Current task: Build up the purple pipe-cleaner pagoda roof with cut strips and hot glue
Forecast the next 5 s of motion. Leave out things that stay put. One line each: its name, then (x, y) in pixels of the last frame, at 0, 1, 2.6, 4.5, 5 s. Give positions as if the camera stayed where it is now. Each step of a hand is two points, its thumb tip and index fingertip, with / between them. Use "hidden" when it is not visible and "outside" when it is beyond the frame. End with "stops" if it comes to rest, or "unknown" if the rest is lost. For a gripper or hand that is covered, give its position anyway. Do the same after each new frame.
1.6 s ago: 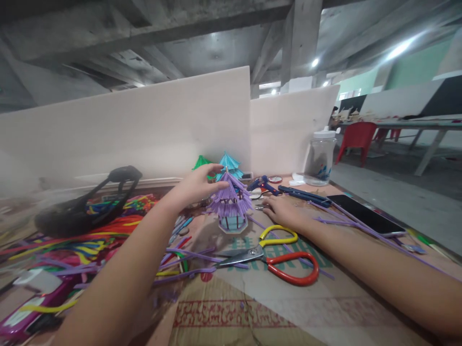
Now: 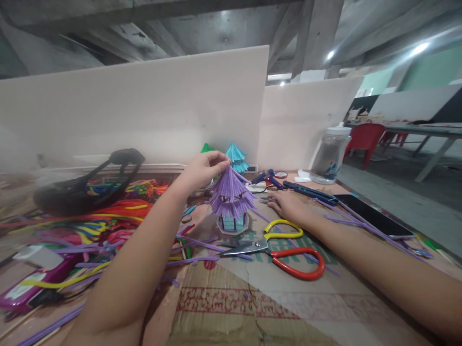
purple pipe-cleaner pagoda: (232, 199) (230, 199) (221, 200) (231, 205) (232, 207)
red and yellow scissors: (266, 246) (266, 246) (263, 243) (282, 221) (281, 221)
left hand: (231, 163)/(229, 166) (232, 167)/(231, 169) (224, 160)/(222, 166) (246, 173)/(245, 178) (247, 175)/(246, 180)
right hand: (269, 203)/(267, 198) (268, 202)/(268, 199) (291, 243)/(260, 237) (291, 236)/(278, 225) (292, 236)/(277, 228)

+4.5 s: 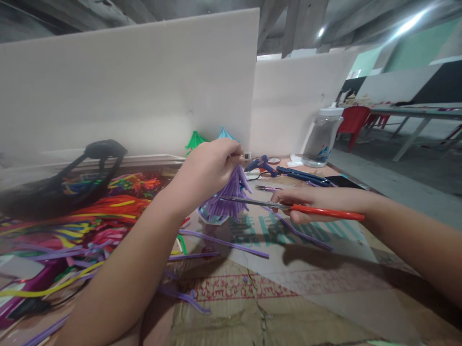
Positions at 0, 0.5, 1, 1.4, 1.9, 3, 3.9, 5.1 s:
red and yellow scissors: (278, 206) (278, 206) (276, 206) (274, 206) (275, 207) (281, 208) (255, 230) (255, 230)
long purple pipe cleaner: (297, 233) (297, 233) (297, 233) (297, 233) (297, 233) (297, 233) (269, 210) (307, 175)
left hand: (240, 159)/(239, 165) (241, 160)/(240, 166) (242, 161)/(241, 167) (242, 160)/(240, 166) (242, 159)/(240, 165) (227, 147)/(225, 153) (225, 155)/(224, 159) (225, 139)/(222, 126)
right hand: (288, 220)/(274, 211) (290, 220)/(274, 214) (286, 222)/(279, 215) (284, 224)/(277, 217) (280, 220)/(276, 217) (295, 225)/(282, 218) (269, 204)/(268, 205) (277, 157)/(275, 149)

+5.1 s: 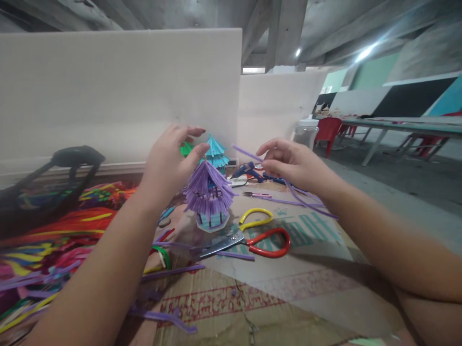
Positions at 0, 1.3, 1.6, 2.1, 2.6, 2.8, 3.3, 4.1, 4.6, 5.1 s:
long purple pipe cleaner: (287, 183) (232, 286) stops
long purple pipe cleaner: hidden (322, 196) (303, 202) (295, 181) (291, 167) (304, 152) (282, 174) (334, 110) (295, 155) (280, 209)
left hand: (210, 148)/(207, 135) (223, 203)/(217, 210) (225, 188)/(223, 190) (237, 173)/(241, 160) (231, 175)/(225, 182) (231, 172)/(217, 186) (235, 164)/(233, 167) (224, 197)/(212, 212) (182, 160)/(180, 167) (210, 153)/(212, 158)
right hand: (261, 165)/(259, 157) (287, 192)/(289, 193) (284, 205)/(283, 203) (265, 176)/(266, 178) (274, 160)/(278, 165) (285, 142)/(284, 143) (268, 160)/(269, 163) (326, 104)/(334, 116) (287, 136)/(291, 149) (244, 187)/(257, 201)

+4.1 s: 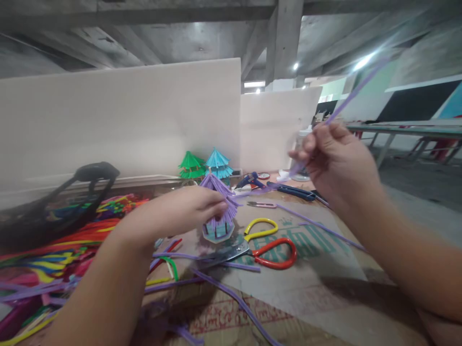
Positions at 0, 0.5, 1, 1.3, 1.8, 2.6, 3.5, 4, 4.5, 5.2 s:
blue hot glue gun: (250, 180) (250, 180) (250, 180) (250, 180) (250, 180) (250, 180) (250, 180) (260, 166) (260, 172) (262, 189)
long purple pipe cleaner: (323, 128) (290, 168) (279, 218) (272, 230) (272, 223) (284, 250) (275, 228) stops
left hand: (228, 207)/(217, 222) (190, 174)/(188, 180) (214, 168)/(216, 172) (228, 179)/(229, 182) (207, 168)/(212, 165) (216, 171)/(216, 177) (214, 175)/(212, 179) (212, 175)/(211, 180) (213, 174)/(212, 179) (219, 176)/(220, 183)
right hand: (315, 123)/(323, 134) (282, 151)/(287, 163) (246, 198)/(259, 211) (243, 207)/(251, 216) (245, 196)/(254, 209) (243, 202)/(257, 211) (253, 186)/(254, 182) (255, 173)/(255, 175) unknown

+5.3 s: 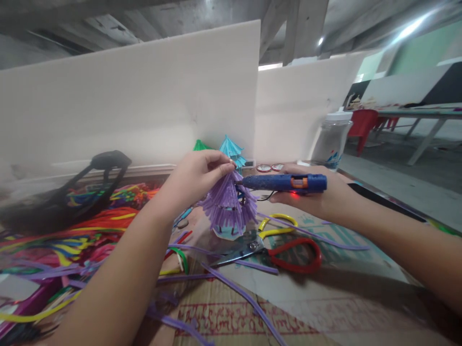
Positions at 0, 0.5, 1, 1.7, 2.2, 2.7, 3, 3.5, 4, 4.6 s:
blue hot glue gun: (287, 184) (286, 188) (287, 188) (286, 185) (284, 186) (283, 187) (283, 189) stops
right hand: (267, 198)/(268, 187) (266, 202)/(278, 194) (267, 201)/(277, 192) (266, 201)/(271, 191) (267, 204)/(272, 195) (269, 206)/(270, 197) (268, 208)/(274, 200) (267, 209)/(266, 197) (267, 214)/(267, 200) (265, 210)/(272, 200)

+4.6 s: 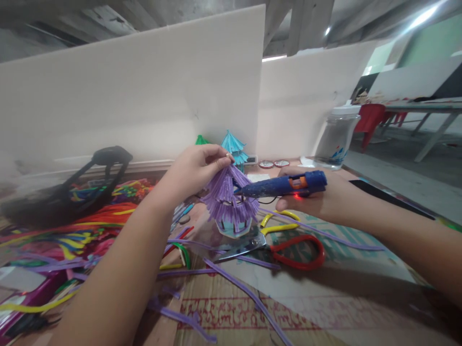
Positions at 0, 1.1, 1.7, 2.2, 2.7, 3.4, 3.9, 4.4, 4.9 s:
purple pipe-cleaner pagoda: (232, 199) (232, 199) (233, 199) (233, 199) (233, 201) (216, 193) (221, 195) stops
blue hot glue gun: (285, 185) (289, 184) (291, 182) (294, 180) (296, 185) (296, 156) (273, 162) (272, 168) (269, 166)
long purple pipe cleaner: (315, 230) (315, 230) (315, 230) (315, 230) (315, 230) (315, 230) (315, 230) (315, 230) (280, 222)
left hand: (231, 160)/(231, 167) (232, 161)/(232, 166) (234, 161)/(233, 168) (235, 162)/(234, 168) (237, 161)/(234, 169) (211, 156)/(207, 160) (216, 156)/(211, 163) (222, 158)/(219, 166) (222, 157)/(221, 164)
right hand: (269, 206)/(275, 196) (270, 205)/(283, 195) (269, 203)/(276, 191) (270, 201)/(271, 186) (271, 203)/(287, 191) (285, 166)/(286, 166) (269, 170)/(269, 168) (281, 171)/(280, 165) (252, 211)/(255, 213)

